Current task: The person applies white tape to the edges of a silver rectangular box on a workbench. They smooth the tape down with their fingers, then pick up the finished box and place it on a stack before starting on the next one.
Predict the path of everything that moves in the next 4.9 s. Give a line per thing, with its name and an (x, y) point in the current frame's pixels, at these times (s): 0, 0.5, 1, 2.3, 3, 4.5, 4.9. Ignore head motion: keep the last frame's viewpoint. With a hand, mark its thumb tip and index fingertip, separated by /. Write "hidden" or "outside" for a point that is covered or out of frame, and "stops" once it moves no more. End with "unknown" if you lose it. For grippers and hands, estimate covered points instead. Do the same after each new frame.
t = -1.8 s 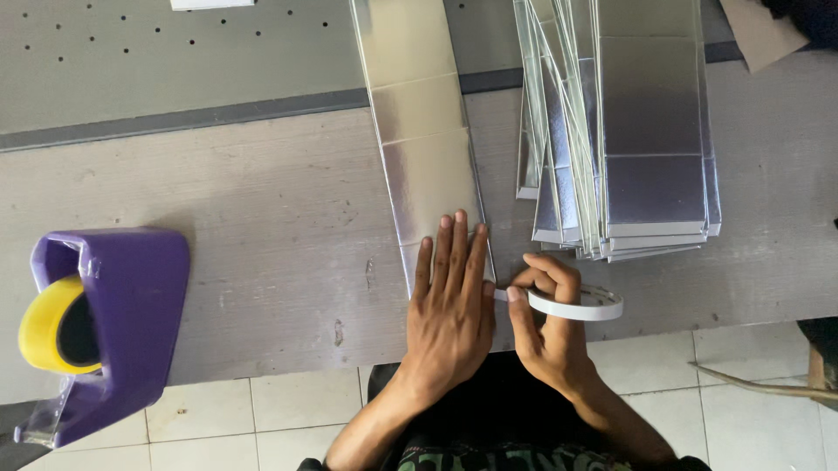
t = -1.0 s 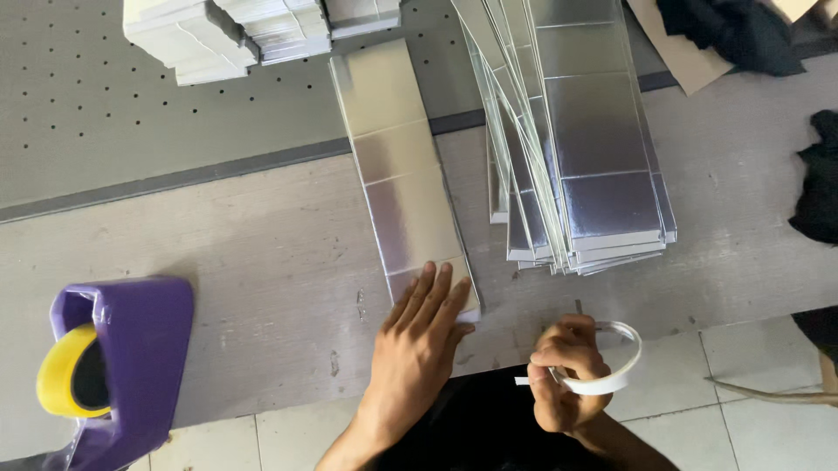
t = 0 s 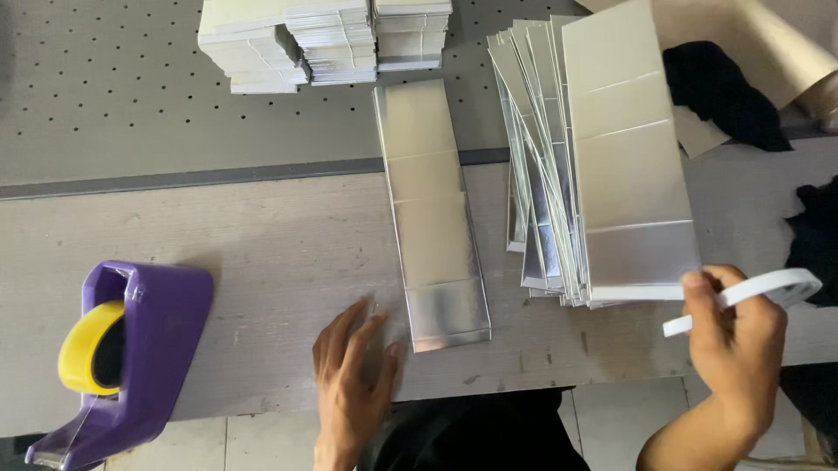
white tape roll: (766, 289) (777, 301) (787, 306) (750, 277) (546, 324) (475, 322) (476, 322)
flat silver box: (631, 150) (602, 162) stops
left hand: (395, 347)/(385, 320) (351, 333)/(344, 321) (352, 328)/(349, 323) (352, 331)/(350, 319) (435, 375)/(421, 336) (390, 354)/(414, 327) (412, 344)/(415, 326)
right hand: (693, 279)/(689, 294) (717, 249)/(770, 241) (730, 268)/(766, 253) (725, 268)/(748, 263) (480, 351)/(501, 308) (426, 339)/(421, 310) (425, 339)/(422, 309)

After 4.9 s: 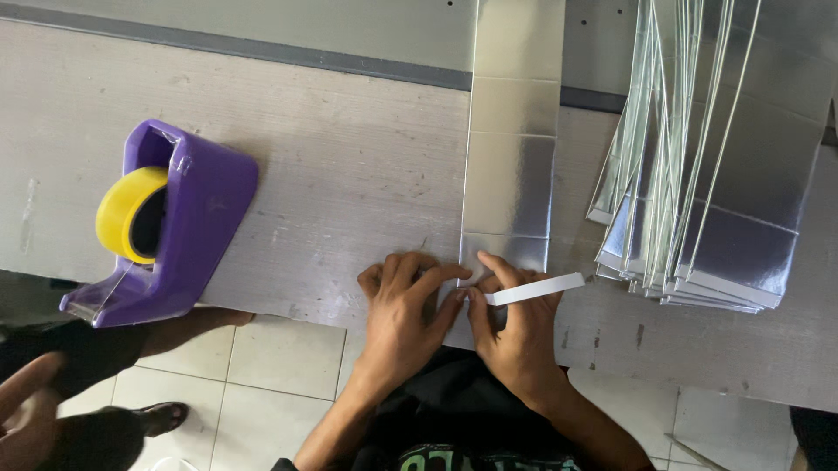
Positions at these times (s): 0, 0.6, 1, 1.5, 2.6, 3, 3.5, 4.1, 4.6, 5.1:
white tape roll: (537, 288) (600, 318) (630, 325) (625, 319) (626, 318) (629, 316) (670, 410) (652, 355) (773, 387) outside
flat silver box: (512, 141) (512, 141) (512, 141) (512, 141) (512, 141) (514, 143) (515, 142) (535, 138) (668, 179) (784, 160)
left hand: (459, 292)/(466, 274) (462, 292)/(472, 282) (463, 293)/(476, 281) (466, 294)/(480, 280) (465, 329)/(476, 296) (535, 288)/(563, 238) (545, 286)/(564, 233) (562, 312)/(583, 276) (599, 402)/(618, 379) (535, 326)/(540, 300)
right hand: (472, 290)/(480, 258) (536, 314)/(590, 265) (562, 303)/(618, 266) (539, 296)/(599, 263) (544, 297)/(594, 260) (565, 297)/(593, 261) (583, 356)/(588, 356) (601, 371)/(584, 348) (723, 389)/(708, 366) (832, 353)/outside

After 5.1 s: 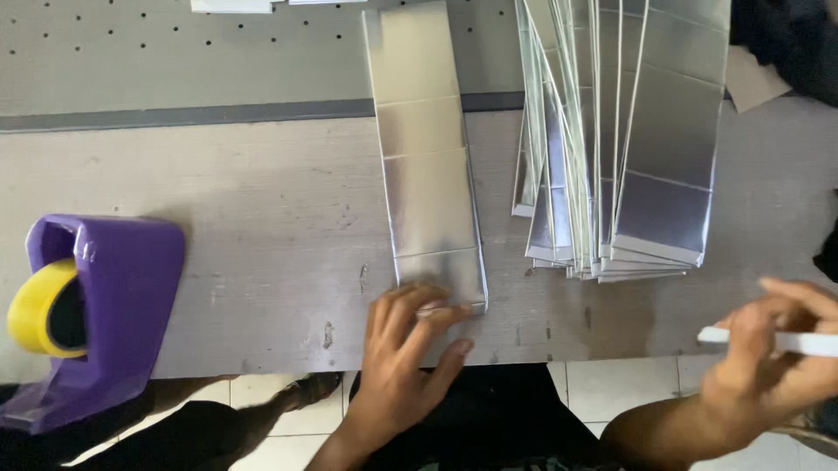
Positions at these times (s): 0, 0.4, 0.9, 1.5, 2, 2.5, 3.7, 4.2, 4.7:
white tape roll: (801, 343) (559, 335) (534, 317) (504, 331) (484, 319) (483, 323) (574, 320) (571, 318) (572, 311)
left hand: (468, 338)/(467, 312) (487, 346)/(468, 346) (405, 328)/(395, 326) (408, 338)/(403, 340) (383, 321)/(408, 298) (399, 318)/(408, 297) (406, 320)/(421, 298) (409, 320)/(421, 299) (432, 304)/(424, 292)
right hand: (748, 304)/(756, 290) (492, 368)/(496, 303) (475, 327)/(493, 278) (442, 335)/(463, 281) (420, 311)/(441, 271) (421, 309)/(431, 277) (486, 309)/(528, 267) (484, 306)/(524, 267) (485, 304)/(534, 259)

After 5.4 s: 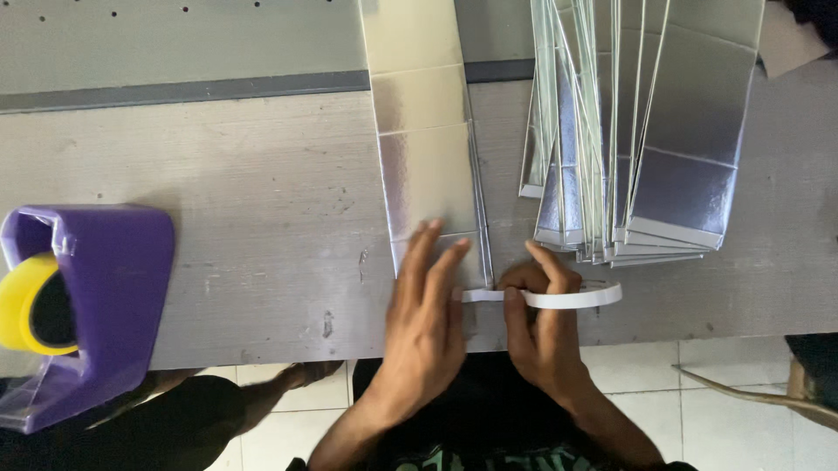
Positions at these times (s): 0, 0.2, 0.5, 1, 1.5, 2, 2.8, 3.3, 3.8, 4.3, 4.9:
white tape roll: (571, 294) (574, 292) (573, 298) (620, 353) (565, 318) (750, 331) (556, 343) (547, 352) (504, 295) stops
flat silver box: (423, 133) (424, 134) (424, 135) (424, 130) (451, 148) (571, 138) (640, 87) stops
left hand: (448, 291)/(459, 244) (488, 285)/(490, 228) (495, 282)/(487, 226) (478, 302)/(479, 250) (482, 336)/(494, 295) (483, 353)/(443, 274) (489, 367)/(468, 326) (460, 367)/(439, 369) (383, 301)/(406, 282) (389, 301)/(407, 281) (413, 303)/(413, 281)
right hand: (510, 290)/(528, 242) (505, 290)/(529, 243) (509, 301)/(525, 267) (544, 370)/(557, 376) (523, 363)/(499, 311) (667, 344)/(688, 307) (506, 397)/(495, 320) (462, 353)/(512, 276) (435, 295)/(433, 260) (435, 288)/(428, 262) (435, 296)/(442, 245)

